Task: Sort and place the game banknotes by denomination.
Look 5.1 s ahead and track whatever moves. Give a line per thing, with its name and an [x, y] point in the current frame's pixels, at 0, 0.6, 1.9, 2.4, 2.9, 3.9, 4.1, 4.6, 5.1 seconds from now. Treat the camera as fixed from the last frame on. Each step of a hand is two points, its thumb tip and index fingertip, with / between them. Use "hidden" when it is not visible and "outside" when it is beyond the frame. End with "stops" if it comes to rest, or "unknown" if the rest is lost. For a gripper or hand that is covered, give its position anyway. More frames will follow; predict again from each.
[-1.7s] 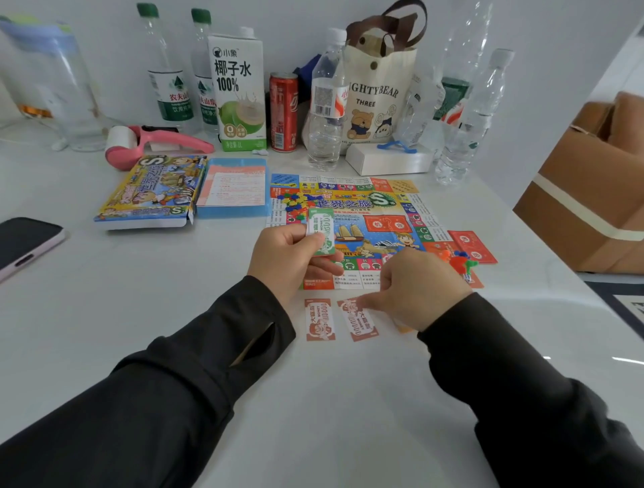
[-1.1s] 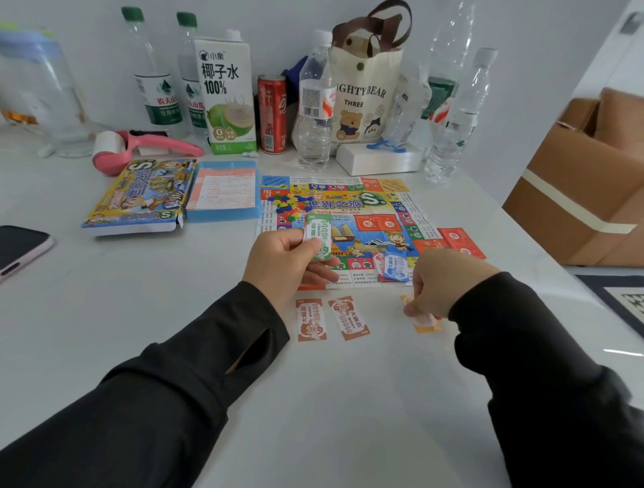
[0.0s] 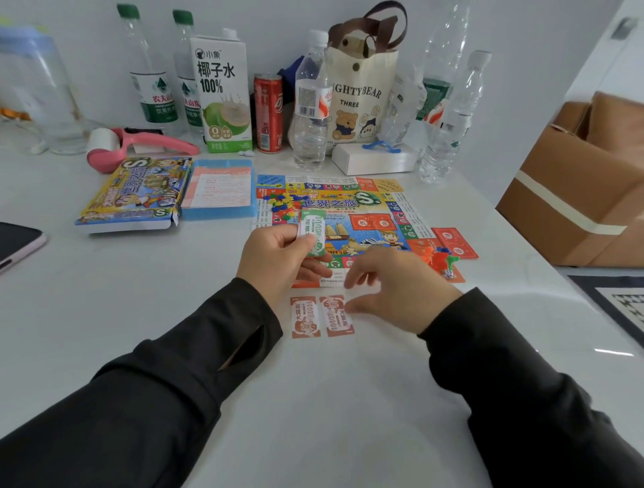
bunch of game banknotes with green top note: [312, 231] [334, 254] [349, 265] [355, 278] [350, 274] [318, 249] [321, 250] [330, 257] [355, 282]
brown game banknote: hidden hidden [340, 254] [347, 264] [342, 260] [378, 287] [374, 315] stops
brown game banknote: hidden hidden hidden hidden hidden [308, 239] [310, 240] [319, 246] [346, 268]
left hand: [312, 232]/[322, 235] [332, 253]/[348, 263] [349, 267]/[356, 263] [356, 277]/[365, 274] [354, 272]/[362, 263] [318, 249]/[322, 243] [320, 249]/[324, 243] [330, 256]/[334, 251] [354, 280]/[364, 275]
right hand: [337, 303]/[338, 287] [426, 298]/[407, 296] [365, 269]/[372, 261] [360, 247]/[356, 232] [356, 250]/[352, 234] [380, 260]/[375, 270] [364, 287]/[359, 295] [368, 261]/[363, 261] [360, 250]/[352, 238]

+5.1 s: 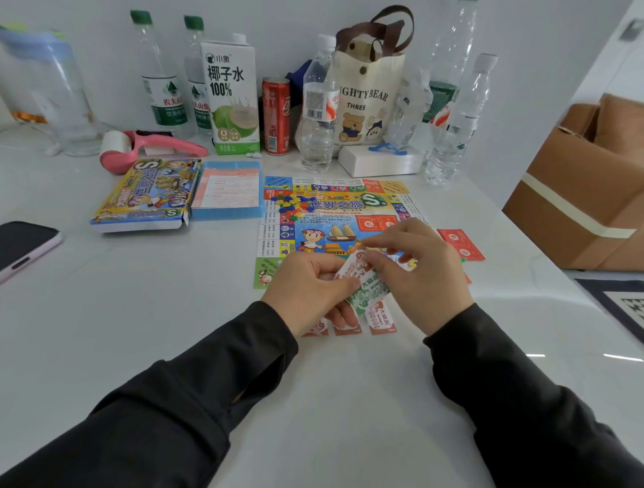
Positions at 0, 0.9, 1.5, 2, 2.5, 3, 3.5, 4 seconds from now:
bunch of game banknotes with green top note: [362, 282] [356, 276] [369, 281] [363, 277] [351, 264] [352, 266] [371, 287] [359, 272]
brown game banknote: [353, 268] [348, 261] [365, 253] [379, 241] [410, 304] [410, 317] stops
brown game banknote: hidden hidden hidden hidden [345, 246] [347, 246] [366, 264] [394, 247]
left hand: [361, 280]/[371, 275] [358, 275]/[367, 270] [362, 279]/[371, 271] [356, 279]/[366, 273] [345, 266]/[351, 256] [347, 267]/[353, 260] [362, 280]/[373, 277] [356, 272]/[365, 264]
right hand: [368, 251]/[360, 238] [362, 257]/[365, 256] [376, 242]/[381, 250] [394, 232]/[395, 239] [411, 272]/[407, 283] [399, 287]/[397, 290] [371, 247]/[379, 254] [403, 232]/[403, 241]

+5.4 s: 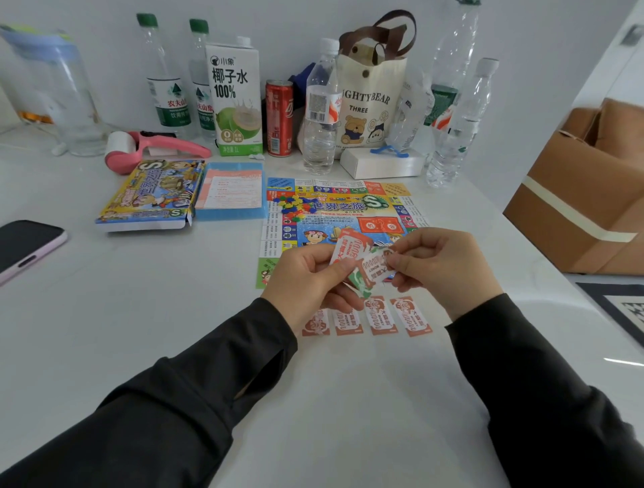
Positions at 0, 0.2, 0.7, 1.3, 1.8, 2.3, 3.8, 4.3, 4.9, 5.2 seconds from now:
bunch of game banknotes with green top note: [353, 264] [350, 264] [358, 271] [364, 277] [359, 282] [351, 266] [350, 249] [423, 231] [458, 245] [471, 256]
brown game banknote: [376, 267] [388, 248] [373, 268] [376, 280] [375, 283] [376, 272] [376, 255] [456, 237] [483, 279] [483, 284]
red game banknote: [349, 250] [345, 261] hidden hidden hidden hidden hidden hidden [450, 246] [462, 254]
left hand: [357, 259]/[368, 257] [354, 267]/[363, 261] [371, 290]/[377, 272] [373, 281]/[383, 284] [368, 280]/[382, 293] [357, 257]/[368, 279] [364, 252]/[370, 257] [431, 231]/[434, 247] [468, 248]/[461, 264] [474, 257]/[482, 271]
right hand: [384, 258]/[389, 256] [398, 242]/[406, 239] [380, 253]/[386, 251] [370, 261]/[375, 265] [370, 259]/[370, 265] [376, 254]/[388, 265] [380, 242]/[376, 247] [454, 221]/[454, 227] [482, 262]/[483, 266] [483, 266]/[483, 266]

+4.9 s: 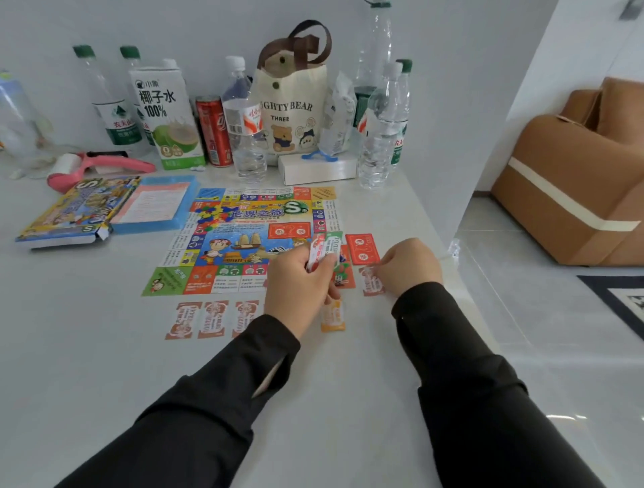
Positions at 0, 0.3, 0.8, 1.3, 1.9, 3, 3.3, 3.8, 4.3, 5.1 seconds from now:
bunch of game banknotes with green top note: [324, 251] [334, 261] [346, 268] [344, 282] [333, 276] [349, 284] [350, 279] [343, 276] [322, 263] [323, 262]
brown game banknote: hidden hidden hidden hidden hidden [333, 258] [331, 253] [325, 248] [365, 263] [357, 285]
red game banknote: [316, 252] [326, 259] [336, 266] [332, 277] [334, 272] [353, 280] [355, 275] [344, 274] [321, 256] [323, 255]
left hand: [331, 253]/[329, 268] [339, 261]/[343, 274] [358, 274]/[359, 278] [339, 277]/[347, 296] [342, 280]/[342, 279] [354, 293]/[353, 290] [351, 289]/[353, 292] [343, 282]/[346, 286] [321, 268]/[324, 275] [323, 268]/[327, 273]
right hand: [378, 263]/[380, 268] [378, 267]/[380, 268] [357, 237]/[360, 261] [348, 268]/[355, 274] [342, 275]/[353, 279] [362, 253]/[365, 261] [359, 256]/[354, 261] [356, 248]/[357, 253] [385, 254]/[384, 261] [360, 266]/[368, 257]

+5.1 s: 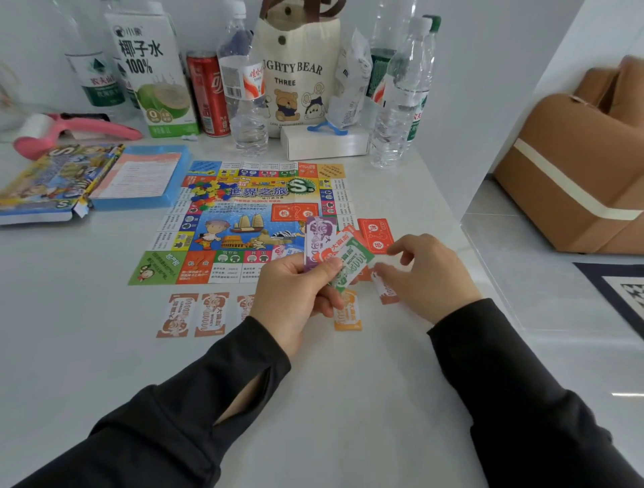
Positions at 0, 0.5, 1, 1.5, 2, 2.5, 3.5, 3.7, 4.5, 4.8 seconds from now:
bunch of game banknotes with green top note: [338, 253] [337, 253] [340, 255] [379, 299] [381, 297] [365, 275] [370, 298] [369, 297] [314, 247] [329, 250]
red game banknote: [339, 244] [338, 244] [341, 245] [382, 292] [387, 293] [361, 269] [352, 293] [352, 293] [385, 258] [376, 271]
left hand: [338, 259]/[343, 265] [338, 259]/[342, 264] [340, 261]/[346, 267] [378, 305]/[379, 313] [381, 306]/[381, 311] [361, 276]/[364, 286] [377, 306]/[383, 313] [374, 307]/[380, 313] [330, 251]/[342, 245] [343, 257]/[350, 255]
right hand: [378, 256]/[385, 246] [380, 257]/[385, 250] [388, 253]/[382, 238] [365, 255]/[373, 261] [378, 247]/[380, 263] [376, 241]/[375, 261] [377, 270]/[367, 281] [366, 267]/[377, 284] [400, 235]/[397, 250] [388, 249]/[385, 251]

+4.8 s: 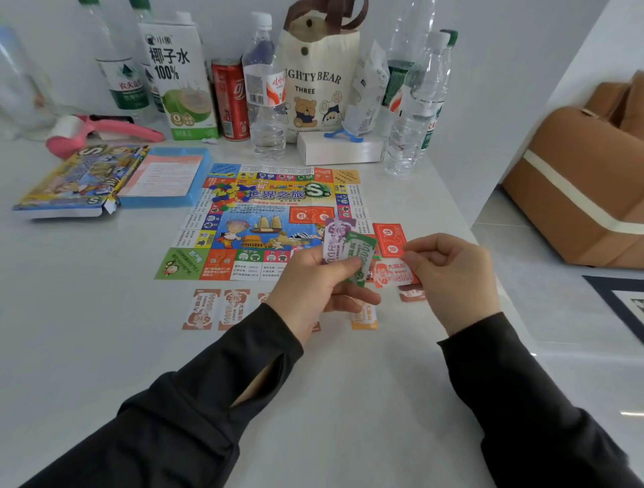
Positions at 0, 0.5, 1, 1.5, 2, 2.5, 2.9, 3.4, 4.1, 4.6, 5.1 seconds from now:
bunch of game banknotes with green top note: [349, 251] [339, 245] [249, 244] [221, 252] [159, 220] [158, 224] [156, 223] [192, 250] [178, 226] [169, 219] [167, 219]
red game banknote: [393, 273] [373, 272] [290, 269] [255, 290] [216, 285] [207, 305] [201, 306] [204, 309] [204, 309] [204, 306] [204, 303]
left hand: [363, 259]/[370, 256] [344, 251]/[352, 257] [258, 256]/[261, 263] [230, 268]/[231, 272] [173, 229]/[175, 231] [170, 227]/[169, 227] [169, 226]/[166, 227] [202, 258]/[204, 261] [192, 224]/[183, 230] [183, 218]/[178, 228] [180, 218]/[177, 224]
right hand: [405, 252]/[403, 254] [385, 255]/[380, 252] [308, 257]/[297, 254] [259, 286]/[254, 280] [217, 276]/[226, 291] [207, 293]/[220, 301] [182, 302]/[204, 275] [219, 243]/[224, 239] [201, 217]/[207, 228] [190, 303]/[202, 274] [190, 300]/[199, 281]

